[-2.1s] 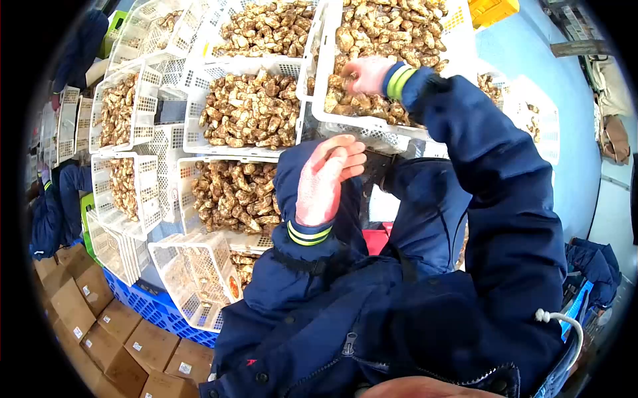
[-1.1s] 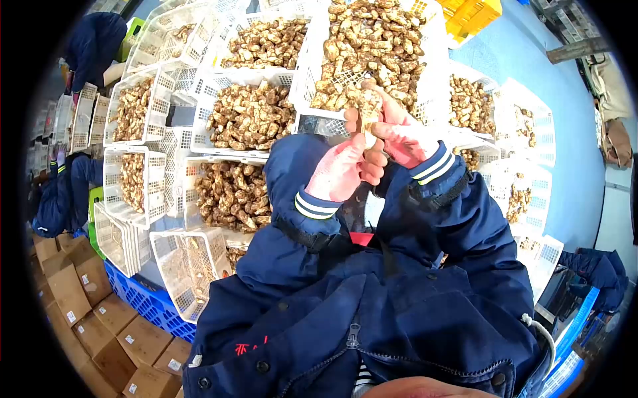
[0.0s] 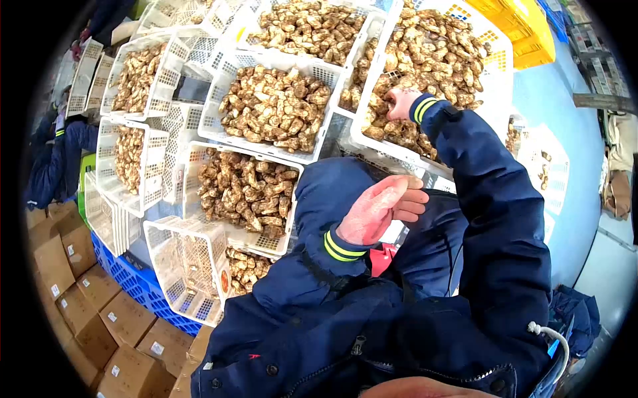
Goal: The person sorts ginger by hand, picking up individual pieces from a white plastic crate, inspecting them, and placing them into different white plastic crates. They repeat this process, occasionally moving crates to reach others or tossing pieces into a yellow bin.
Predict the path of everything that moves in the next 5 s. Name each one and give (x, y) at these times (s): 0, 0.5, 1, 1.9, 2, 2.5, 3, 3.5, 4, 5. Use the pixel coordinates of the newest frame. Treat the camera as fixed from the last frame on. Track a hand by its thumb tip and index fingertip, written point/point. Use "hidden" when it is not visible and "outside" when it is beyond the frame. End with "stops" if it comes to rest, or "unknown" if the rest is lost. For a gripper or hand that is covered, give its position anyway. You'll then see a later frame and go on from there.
pale thick-headed ginger piece: hidden (424, 130) (428, 192) (420, 192) (420, 197) (412, 204) (414, 202) (412, 182) (404, 197) hidden
left hand: (398, 181)/(418, 183) (393, 172)/(402, 161) (424, 200)/(433, 195) (428, 205)/(432, 199) (425, 209)/(430, 203) (410, 219)/(426, 206) (419, 214)/(423, 198) (383, 177)/(411, 172) (377, 179)/(402, 169) (280, 145)/(303, 128)
right hand: (389, 113)/(389, 94) (440, 125)/(437, 94) (488, 173)/(471, 134) (450, 172)/(442, 159) (461, 159)/(449, 148) (445, 193)/(437, 142) (413, 235)/(429, 170) (426, 191)/(428, 164) (439, 187)/(435, 167) (395, 72)/(397, 69)

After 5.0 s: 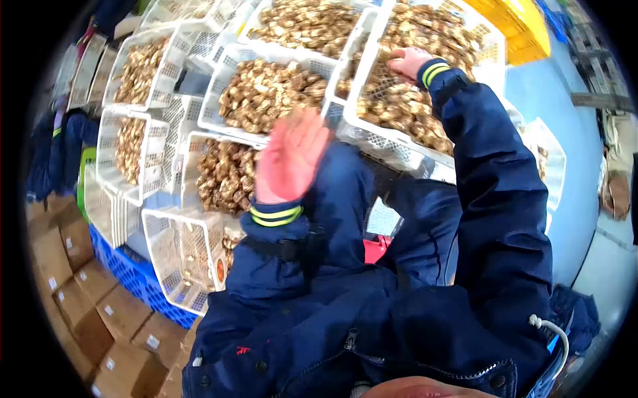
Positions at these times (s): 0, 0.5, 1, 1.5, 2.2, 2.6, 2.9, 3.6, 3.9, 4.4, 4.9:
long pale ginger piece: hidden (397, 81) (408, 146) hidden hidden hidden hidden hidden hidden hidden hidden
small brownish ginger piece: hidden hidden hidden hidden hidden (415, 99) (441, 147) (461, 175) (468, 177) (455, 174) (463, 179)
left hand: (276, 123)/(298, 108) (357, 135)/(371, 124) (399, 158)/(414, 154) (331, 71)/(359, 74) (398, 155)/(413, 155) (381, 139)/(402, 143) (415, 151)/(431, 153) (432, 168)/(449, 172) (429, 166)/(445, 173) (433, 174)/(441, 163) (432, 177)/(442, 170)
right hand: (388, 62)/(390, 60) (408, 70)/(398, 53) (469, 116)/(445, 90) (391, 105)/(378, 89) (396, 117)/(388, 109) (416, 86)/(407, 74) (462, 153)/(440, 107) (479, 186)/(468, 141) (481, 183)/(468, 146) (473, 184)/(465, 152) (483, 184)/(478, 164)

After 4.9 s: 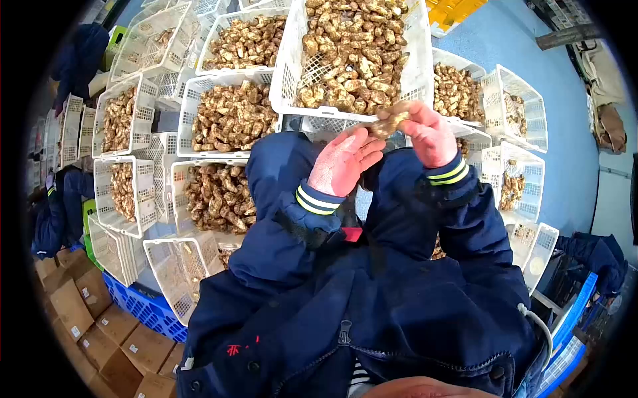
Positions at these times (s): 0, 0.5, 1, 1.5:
small brownish ginger piece: (387, 124) (475, 130) hidden hidden
left hand: (354, 132)/(366, 124) (341, 130)/(359, 126) (302, 119)/(322, 115) (305, 119)/(324, 115)
right hand: (410, 122)/(398, 105) (472, 126)/(467, 122) (345, 82)/(343, 75) (351, 86)/(352, 81)

